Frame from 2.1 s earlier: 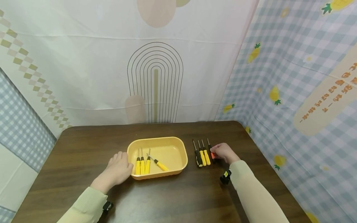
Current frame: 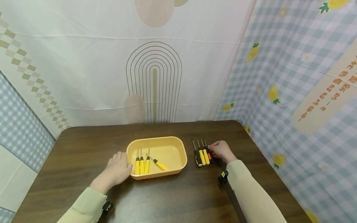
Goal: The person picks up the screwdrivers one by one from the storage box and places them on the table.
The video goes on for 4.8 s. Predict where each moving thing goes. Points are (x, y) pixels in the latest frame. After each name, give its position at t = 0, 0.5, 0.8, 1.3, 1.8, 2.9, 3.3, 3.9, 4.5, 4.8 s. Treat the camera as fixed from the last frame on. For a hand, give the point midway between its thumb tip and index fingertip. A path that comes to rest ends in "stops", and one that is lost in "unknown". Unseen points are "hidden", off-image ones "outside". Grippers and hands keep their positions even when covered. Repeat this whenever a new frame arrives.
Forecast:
yellow-handled screwdriver: (158, 164) (158, 164) (158, 164) (158, 164) (158, 164) (159, 162) (162, 157) (171, 148) (180, 145) (184, 144)
right hand: (210, 147) (196, 136) (186, 137) (168, 145) (160, 157) (160, 163) (162, 156) (170, 145) (179, 142) (184, 141)

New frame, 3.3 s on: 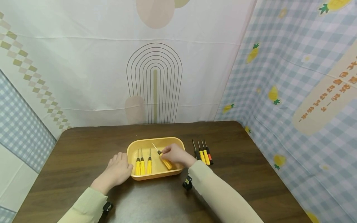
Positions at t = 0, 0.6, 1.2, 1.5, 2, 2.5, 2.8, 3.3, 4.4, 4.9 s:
yellow-handled screwdriver: (163, 157) (171, 149) (180, 146) (184, 145) (197, 145) (209, 148) (213, 150) (215, 155) stops
right hand: (162, 156) (171, 146) (179, 142) (184, 141) (197, 141) (209, 144) (213, 147) (214, 152) stops

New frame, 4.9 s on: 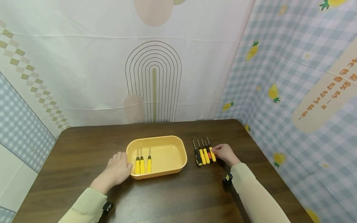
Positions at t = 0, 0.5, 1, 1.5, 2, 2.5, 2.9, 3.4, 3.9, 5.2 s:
yellow-handled screwdriver: (150, 162) (150, 162) (150, 162) (150, 162) (150, 162) (150, 162) (150, 162) (150, 162) (149, 162) (158, 160)
right hand: (214, 151) (214, 151) (212, 143) (197, 135) (181, 137) (164, 144) (157, 151) (152, 158) (152, 161) (158, 159)

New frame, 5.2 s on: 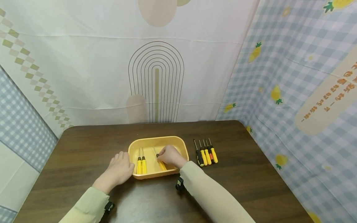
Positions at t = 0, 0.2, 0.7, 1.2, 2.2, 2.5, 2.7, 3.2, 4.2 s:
yellow-handled screwdriver: (160, 160) (161, 159) (165, 154) (170, 150) (177, 145) (187, 142) (196, 141) (206, 143) (218, 151)
right hand: (160, 159) (160, 157) (164, 149) (169, 145) (176, 141) (187, 138) (195, 136) (206, 139) (218, 147)

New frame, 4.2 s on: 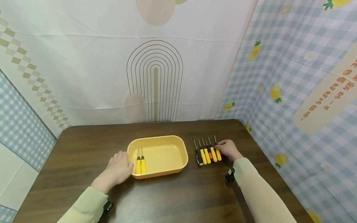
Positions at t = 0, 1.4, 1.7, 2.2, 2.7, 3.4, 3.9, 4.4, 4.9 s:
right hand: (218, 146) (218, 148) (218, 148) (218, 148) (218, 142) (201, 133) (185, 133) (164, 143) (149, 158)

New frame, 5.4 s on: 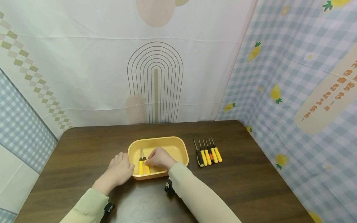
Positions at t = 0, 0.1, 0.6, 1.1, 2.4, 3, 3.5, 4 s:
yellow-handled screwdriver: (146, 164) (146, 163) (149, 162) (150, 161) (182, 142) (199, 141) (206, 142) (215, 144)
right hand: (149, 162) (149, 162) (151, 162) (150, 161) (183, 140) (199, 138) (207, 139) (215, 141)

